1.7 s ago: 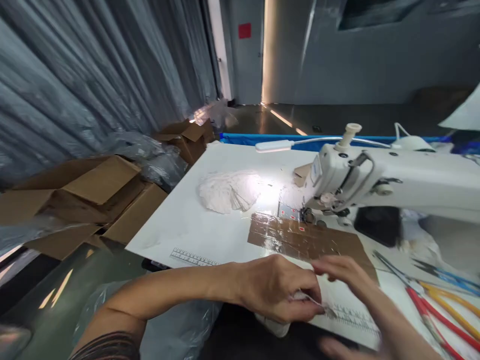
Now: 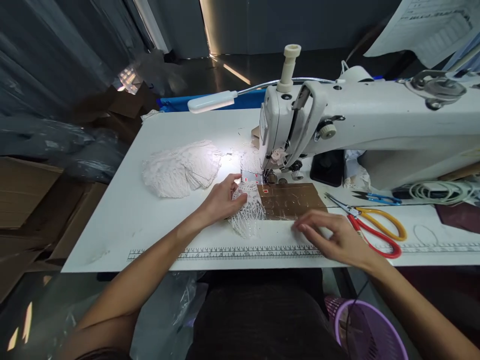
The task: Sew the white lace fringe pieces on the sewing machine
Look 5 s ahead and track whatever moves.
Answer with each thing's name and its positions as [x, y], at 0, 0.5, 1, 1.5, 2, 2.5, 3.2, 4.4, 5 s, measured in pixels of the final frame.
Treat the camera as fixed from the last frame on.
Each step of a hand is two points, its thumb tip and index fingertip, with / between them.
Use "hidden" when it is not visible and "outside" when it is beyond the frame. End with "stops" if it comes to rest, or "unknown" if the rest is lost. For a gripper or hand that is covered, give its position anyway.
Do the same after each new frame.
left hand: [250, 194]/[243, 177] [247, 195]/[240, 178] [252, 198]/[242, 180] [254, 204]/[242, 183] [254, 203]/[241, 183] [251, 204]/[241, 185] [247, 202]/[241, 186] [241, 201]/[240, 184] [254, 187]/[249, 182]
right hand: [300, 232]/[295, 238] [272, 199]/[261, 188] [271, 204]/[259, 185] [276, 203]/[261, 193] [274, 204]/[260, 189] [274, 202]/[260, 186] [274, 203]/[259, 189] [273, 208]/[257, 203] [271, 208]/[255, 203]

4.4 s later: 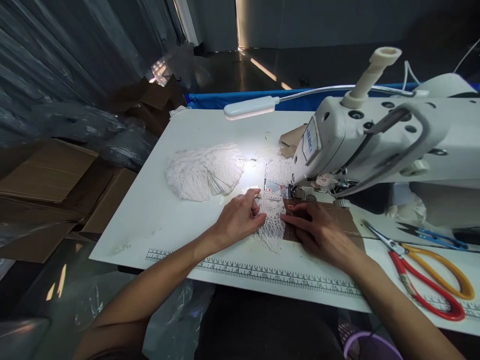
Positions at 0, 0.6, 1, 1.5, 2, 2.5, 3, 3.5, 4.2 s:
white lace fringe piece: [271, 219] [270, 218] [277, 230] [280, 232] [282, 233] [283, 231] [285, 231] [275, 217] [279, 218]
left hand: [265, 216]/[264, 195] [279, 201]/[274, 194] [287, 218]/[281, 219] [295, 223]/[293, 194] [296, 224]/[293, 191] [298, 217]/[289, 190] [300, 222]/[290, 191] [291, 202]/[282, 182] [284, 197]/[285, 203]
right hand: [299, 228]/[281, 219] [296, 228]/[279, 219] [306, 235]/[290, 217] [295, 216]/[291, 214] [295, 211]/[292, 211] [298, 214]/[294, 204] [300, 211]/[298, 203] [303, 218]/[289, 210] [301, 230]/[285, 215]

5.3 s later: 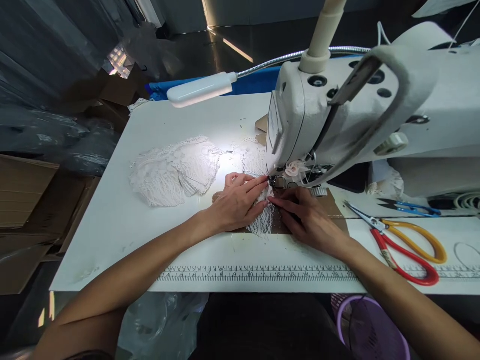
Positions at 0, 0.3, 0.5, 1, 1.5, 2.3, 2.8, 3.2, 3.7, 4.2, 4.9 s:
white lace fringe piece: [262, 208] [261, 209] [261, 209] [263, 211] [261, 205] [262, 205] [263, 207] [263, 203] [263, 204] [263, 200] [263, 195]
left hand: [267, 203]/[272, 188] [265, 205]/[273, 189] [266, 206]/[273, 189] [267, 205]/[272, 191] [268, 201]/[274, 186] [257, 233]/[261, 222] [263, 206]/[264, 202] [261, 213]/[268, 212] [259, 209]/[269, 209] [266, 218]/[265, 218] [264, 211]/[268, 209]
right hand: [283, 214]/[268, 201] [284, 215]/[268, 203] [284, 215]/[269, 202] [283, 217]/[267, 202] [284, 212]/[270, 197] [290, 232]/[274, 215] [278, 242]/[263, 226] [280, 242]/[264, 227] [297, 192]/[287, 191] [288, 208]/[271, 201] [284, 204]/[271, 192]

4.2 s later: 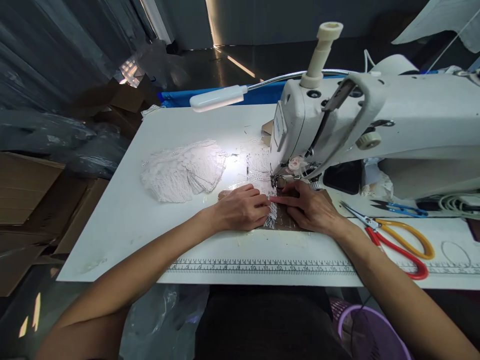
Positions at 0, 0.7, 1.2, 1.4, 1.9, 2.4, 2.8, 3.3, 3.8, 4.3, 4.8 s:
white lace fringe piece: [265, 198] [264, 194] [264, 196] [266, 195] [267, 194] [267, 193] [268, 194] [266, 190] [263, 182] [261, 179] [258, 174]
left hand: [268, 214]/[267, 215] [266, 208]/[269, 206] [263, 192]/[262, 195] [267, 203]/[269, 204] [271, 211]/[270, 211] [271, 211]/[271, 212] [270, 212]/[270, 213] [271, 220]/[270, 216] [265, 217]/[270, 212] [266, 215]/[273, 206] [268, 212]/[271, 198]

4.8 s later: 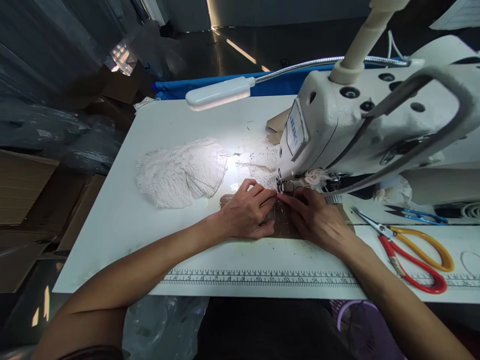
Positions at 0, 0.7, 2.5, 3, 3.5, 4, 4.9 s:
white lace fringe piece: [263, 177] [260, 170] [260, 176] [260, 176] [260, 176] [260, 176] [262, 167]
white lace fringe piece: hidden hidden hidden [158, 176] [198, 192] [277, 308] [281, 223]
left hand: [275, 220]/[277, 203] [278, 218]/[277, 192] [229, 175]/[227, 154] [153, 171]/[160, 170] [192, 194]/[203, 191] [275, 270]/[297, 249] [271, 175]/[273, 175]
right hand: [292, 209]/[280, 196] [301, 203]/[291, 190] unknown

